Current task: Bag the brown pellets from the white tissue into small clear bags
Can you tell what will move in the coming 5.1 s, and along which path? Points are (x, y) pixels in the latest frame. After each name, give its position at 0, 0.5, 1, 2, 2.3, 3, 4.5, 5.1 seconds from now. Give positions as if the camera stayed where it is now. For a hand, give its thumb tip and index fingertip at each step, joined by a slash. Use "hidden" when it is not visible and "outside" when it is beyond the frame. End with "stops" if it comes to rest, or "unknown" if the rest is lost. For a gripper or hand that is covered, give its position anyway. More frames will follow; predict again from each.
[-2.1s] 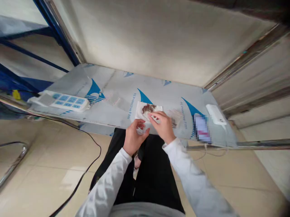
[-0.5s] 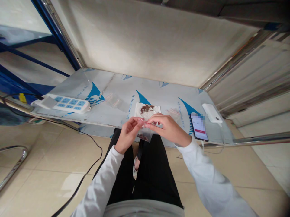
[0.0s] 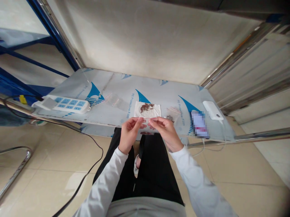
small clear zip bag: (147, 127) (138, 121) (134, 121) (140, 125) (144, 126) (146, 131) (175, 113) (176, 113)
left hand: (143, 119)/(143, 121) (133, 118)/(134, 118) (132, 118)/(134, 117) (139, 119)/(141, 118) (141, 119)/(142, 119) (143, 120)/(142, 123) (148, 122)/(150, 121) (127, 113)/(127, 114)
right hand: (150, 122)/(148, 122) (151, 110)/(149, 109) (147, 106)/(146, 104) (145, 120)/(148, 117) (146, 119)/(147, 112) (149, 121)/(149, 123) (178, 107)/(178, 109) (183, 105)/(184, 106)

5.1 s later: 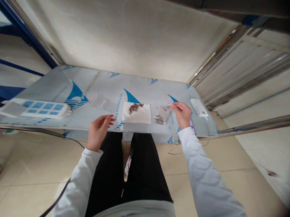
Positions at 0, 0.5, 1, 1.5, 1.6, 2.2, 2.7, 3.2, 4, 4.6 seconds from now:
small clear zip bag: hidden hidden (98, 105) (110, 111) (125, 111) (134, 118) (133, 122) (125, 121) (127, 120) (128, 122)
left hand: (112, 116)/(113, 116) (112, 118)/(113, 118) (103, 109)/(97, 107) (115, 109)/(114, 110) (120, 111)/(121, 111) (131, 117)/(131, 120) (137, 128)/(136, 110) (132, 121)/(127, 115) (132, 121)/(127, 114) (135, 121)/(131, 114)
right hand: (171, 105)/(172, 105) (170, 108)/(173, 108) (170, 107)/(173, 106) (139, 108)/(137, 102) (128, 109)/(126, 106) (137, 115)/(134, 112) (134, 120)/(132, 120) (135, 111)/(134, 108) (133, 108)/(132, 106) (129, 120)/(127, 121)

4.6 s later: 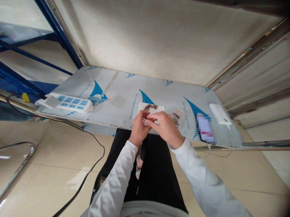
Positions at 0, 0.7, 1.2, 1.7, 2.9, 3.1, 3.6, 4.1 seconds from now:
small clear zip bag: (146, 122) (129, 118) (131, 119) (143, 122) (155, 123) (154, 123) (155, 125) (156, 128)
left hand: (152, 122)/(149, 115) (137, 115)/(131, 111) (138, 117)/(134, 112) (148, 122)/(146, 116) (152, 114)/(151, 116) (150, 114)/(150, 117) (153, 117)/(153, 119) (158, 122)/(157, 123)
right hand: (148, 121)/(146, 121) (147, 112)/(144, 111) (148, 112)/(145, 112) (142, 120)/(138, 116) (159, 118)/(158, 116) (161, 117)/(160, 117) (161, 118)/(161, 120) (159, 123)/(160, 126)

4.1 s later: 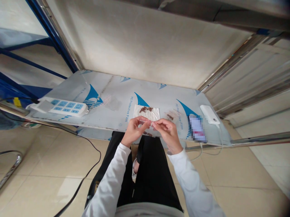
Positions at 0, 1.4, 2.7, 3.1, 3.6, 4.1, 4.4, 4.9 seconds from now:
small clear zip bag: (150, 128) (170, 115) stops
small clear zip bag: hidden (107, 101) (141, 119) (148, 127) (147, 131) (142, 132) (137, 134) (135, 132)
left hand: (151, 122)/(151, 123) (113, 108)/(106, 105) (139, 117)/(134, 118) (150, 123)/(146, 123) (145, 132)/(147, 131) (146, 134)/(147, 129) (144, 135)/(139, 127) (144, 133)/(139, 127)
right hand: (153, 124)/(154, 126) (174, 111)/(180, 109) (146, 119)/(146, 115) (149, 124)/(148, 123) (149, 129)/(144, 126) (143, 129)/(142, 130) (151, 112)/(149, 108) (150, 109)/(148, 108)

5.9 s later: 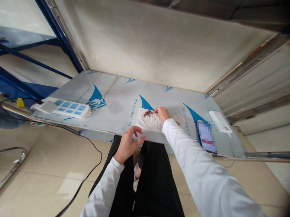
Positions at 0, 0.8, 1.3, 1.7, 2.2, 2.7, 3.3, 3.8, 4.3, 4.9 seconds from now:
small clear zip bag: (136, 137) (154, 126) (154, 129) (147, 126) (144, 126) (151, 130) (155, 132) (156, 136) (160, 139) (161, 137)
left hand: (144, 137)/(141, 132) (160, 128)/(157, 121) (159, 131)/(158, 121) (153, 127)/(149, 119) (150, 127)/(146, 119) (158, 135)/(153, 119) (151, 122)/(150, 122) (157, 126)/(155, 126) (161, 130)/(159, 129) (162, 131)/(158, 131)
right hand: (156, 113)/(154, 112) (154, 124)/(154, 120) (154, 128)/(149, 131) (164, 114)/(161, 111) (157, 110)/(156, 111) (151, 133)/(151, 135) (159, 127)/(160, 117) (160, 128)/(159, 128) (163, 130)/(161, 130) (164, 131)/(161, 131)

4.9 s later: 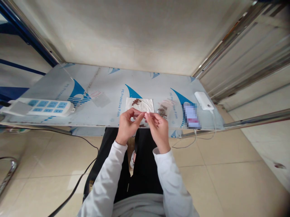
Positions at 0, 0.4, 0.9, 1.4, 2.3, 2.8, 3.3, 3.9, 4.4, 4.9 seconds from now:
small clear zip bag: (143, 121) (144, 122) (165, 108) stops
small clear zip bag: hidden hidden (94, 96) (97, 94) (136, 109) (133, 108) (137, 110) (141, 117) (122, 116) (120, 115)
left hand: (145, 115)/(143, 116) (143, 113)/(144, 119) (103, 101)/(96, 99) (101, 98)/(100, 97) unknown
right hand: (147, 115)/(145, 116) (148, 117)/(147, 117) (169, 103)/(179, 101) (159, 109)/(162, 105) (144, 109)/(140, 105) (142, 111)/(135, 108) (141, 110)/(139, 108) (142, 118)/(139, 119) (138, 105)/(136, 101) unknown

